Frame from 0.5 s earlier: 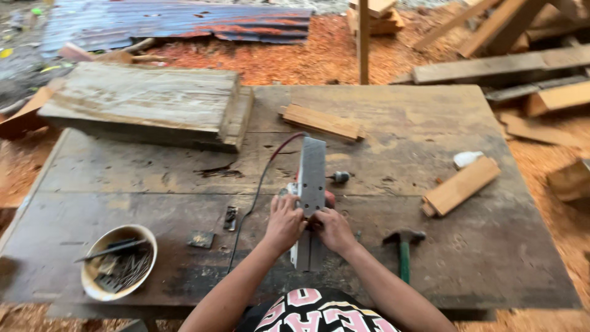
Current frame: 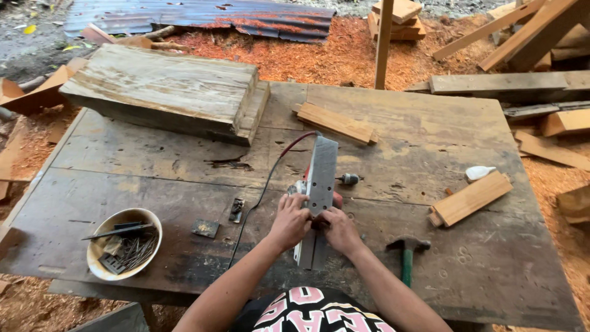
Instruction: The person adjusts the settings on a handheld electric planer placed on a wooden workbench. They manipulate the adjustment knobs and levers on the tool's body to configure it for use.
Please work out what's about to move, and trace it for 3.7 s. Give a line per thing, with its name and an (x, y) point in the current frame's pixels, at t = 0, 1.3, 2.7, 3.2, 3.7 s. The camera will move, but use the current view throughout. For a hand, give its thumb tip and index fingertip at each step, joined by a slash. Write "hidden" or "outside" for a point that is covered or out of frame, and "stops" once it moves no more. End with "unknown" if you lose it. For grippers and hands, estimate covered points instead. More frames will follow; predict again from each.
right hand: (318, 224)/(318, 219) (266, 264)/(252, 237) (324, 223)/(326, 219) stops

